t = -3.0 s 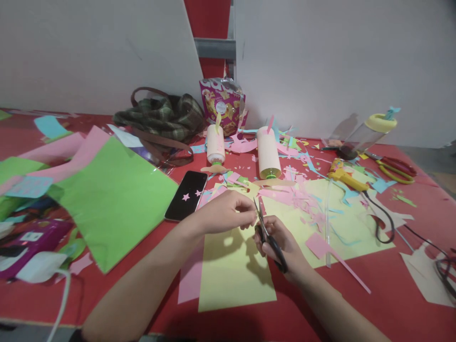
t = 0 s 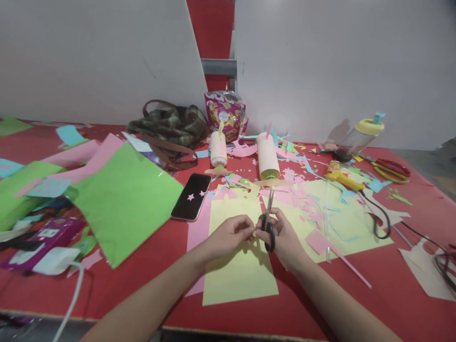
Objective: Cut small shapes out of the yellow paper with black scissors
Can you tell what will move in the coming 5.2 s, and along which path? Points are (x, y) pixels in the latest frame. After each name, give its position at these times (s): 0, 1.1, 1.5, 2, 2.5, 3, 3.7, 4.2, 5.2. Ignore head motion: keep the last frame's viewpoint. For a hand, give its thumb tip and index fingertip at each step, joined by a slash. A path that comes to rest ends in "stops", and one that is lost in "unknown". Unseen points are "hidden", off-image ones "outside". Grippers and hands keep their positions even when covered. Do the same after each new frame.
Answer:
black scissors: (268, 222) (272, 221) (302, 205) (301, 205) (299, 206) (292, 208) stops
yellow paper sheet with cut edge: (299, 228) (299, 228) (299, 228) (287, 233) (285, 228) (284, 237) stops
left hand: (257, 228)/(254, 237) (227, 197)/(228, 197) (265, 221)/(260, 216) (278, 229)/(273, 218) (258, 206)/(259, 213) (251, 208)/(252, 200) (261, 221)/(262, 208) (262, 221)/(265, 210) (261, 219)/(267, 211)
right hand: (256, 233)/(265, 217) (259, 226)/(269, 214) (288, 206)/(302, 200) (289, 206)/(302, 199) (286, 207)/(300, 200) (280, 209)/(291, 203) (277, 211)/(288, 205) (276, 211)/(287, 205) (280, 212)/(291, 204)

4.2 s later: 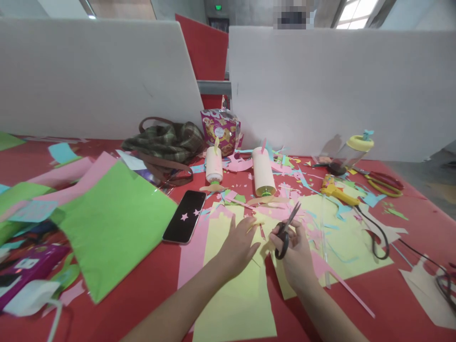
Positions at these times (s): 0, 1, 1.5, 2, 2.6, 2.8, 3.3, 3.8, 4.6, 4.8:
yellow paper sheet with cut edge: (281, 266) (283, 266) (283, 271) (282, 272) (282, 274) (282, 274) (283, 276) (283, 276) (287, 278) (287, 278)
left hand: (259, 242)/(262, 230) (257, 241)/(263, 232) (264, 249)/(271, 238) (264, 250)/(271, 240) (262, 244)/(266, 238) (261, 242)/(265, 234) (263, 252)/(269, 232) (262, 251)/(269, 233) (261, 248)/(272, 244) (253, 233)/(258, 237)

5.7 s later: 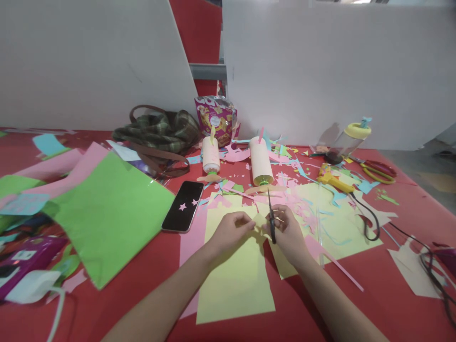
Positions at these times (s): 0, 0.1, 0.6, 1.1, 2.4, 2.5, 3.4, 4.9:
black scissors: (271, 219) (271, 219) (270, 220) (267, 227) (259, 234) (259, 234) (257, 236) (265, 227)
small yellow paper piece: (259, 222) (259, 222) (258, 223) (244, 211) (246, 214) (246, 214) (245, 215) (246, 230)
left hand: (255, 223)/(253, 232) (255, 224)/(253, 233) (255, 225)/(252, 234) (239, 205)/(238, 213) (247, 212)/(246, 223) (246, 212)/(245, 222) (242, 215)/(238, 224) (246, 226)/(241, 233)
right hand: (265, 226)/(271, 211) (265, 226)/(271, 211) (265, 227)/(270, 213) (262, 229)/(264, 221) (253, 239)/(254, 238) (253, 238)/(254, 238) (251, 244)/(251, 232) (261, 233)/(264, 222)

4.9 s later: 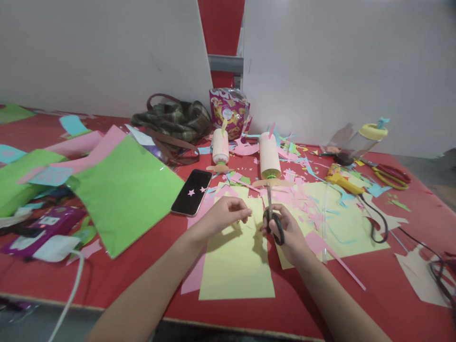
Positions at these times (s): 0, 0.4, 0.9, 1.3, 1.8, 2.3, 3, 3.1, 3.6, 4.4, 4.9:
black scissors: (271, 216) (275, 217) (273, 216) (269, 218) (263, 225) (271, 216) (265, 223) (261, 226) (260, 227) stops
small yellow paper piece: (252, 218) (261, 226) (260, 228) (258, 225) (258, 229) (261, 224) (242, 204) (242, 203) (248, 210) (246, 209) (243, 212)
left hand: (253, 213)/(246, 220) (262, 224)/(258, 234) (261, 227)/(257, 237) (256, 223)/(255, 231) (254, 231)/(256, 238) (259, 225)/(260, 232) (240, 199)/(237, 206) (240, 199)/(237, 206) (248, 207)/(247, 215) (246, 206)/(244, 213) (244, 209)/(240, 214)
right hand: (267, 220)/(270, 211) (262, 226)/(273, 208) (261, 226)/(271, 209) (261, 230)/(268, 212) (260, 235)/(260, 217) (265, 227)/(270, 208) (262, 224)/(263, 222) (256, 229)/(259, 227) (254, 230)/(257, 224) (255, 232)/(257, 225) (253, 236)/(255, 228)

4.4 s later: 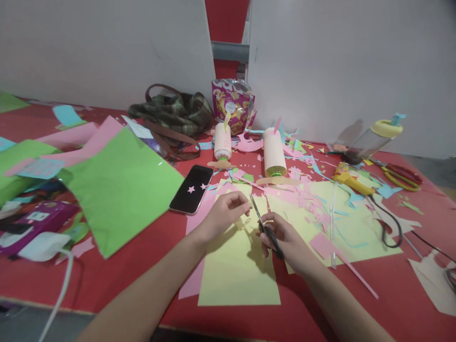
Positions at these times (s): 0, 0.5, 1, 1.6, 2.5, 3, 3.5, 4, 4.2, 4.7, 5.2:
black scissors: (264, 228) (262, 231) (278, 218) (275, 221) (272, 237) (285, 223) (284, 224) (276, 223) (277, 227) (282, 225) (277, 216)
small yellow paper piece: (251, 209) (247, 211) (253, 218) (264, 230) (263, 217) (269, 230) (270, 228) (261, 221) (258, 211) (270, 201) (262, 201)
left hand: (251, 205)/(248, 213) (249, 208)/(244, 214) (253, 219)/(251, 223) (263, 233)/(259, 239) (262, 216)/(263, 224) (248, 211)/(255, 206) (269, 229)/(264, 243) (260, 217)/(261, 230) (256, 207)/(255, 219) (271, 201)/(268, 213) (260, 201)/(257, 212)
right hand: (260, 234)/(262, 226) (258, 238)/(260, 229) (275, 220)/(274, 214) (264, 235)/(272, 216) (266, 261)/(266, 235) (271, 231)/(281, 216) (269, 229)/(281, 217) (279, 230)/(271, 216) (290, 245)/(270, 215) (298, 248)/(271, 212) (276, 223)/(272, 210)

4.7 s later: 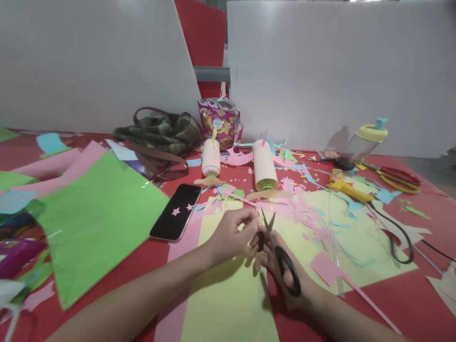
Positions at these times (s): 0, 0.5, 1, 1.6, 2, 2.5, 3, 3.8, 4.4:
black scissors: (274, 249) (270, 237) (266, 236) (264, 245) (263, 245) (264, 249) (263, 250) stops
small yellow paper piece: (259, 220) (252, 220) (249, 216) (253, 225) (254, 227) stops
left hand: (260, 220)/(258, 235) (250, 221)/(247, 233) (246, 217)/(244, 229) (251, 223)/(247, 238) (252, 224)/(247, 241) (254, 226)/(252, 240) stops
right hand: (293, 280)/(262, 233) (268, 247)/(265, 230) (268, 248)/(272, 242) (279, 266)/(264, 248) (278, 268)/(264, 251) (276, 270)/(263, 252) (281, 271)/(262, 257) (271, 264)/(260, 258) (269, 264)/(262, 259)

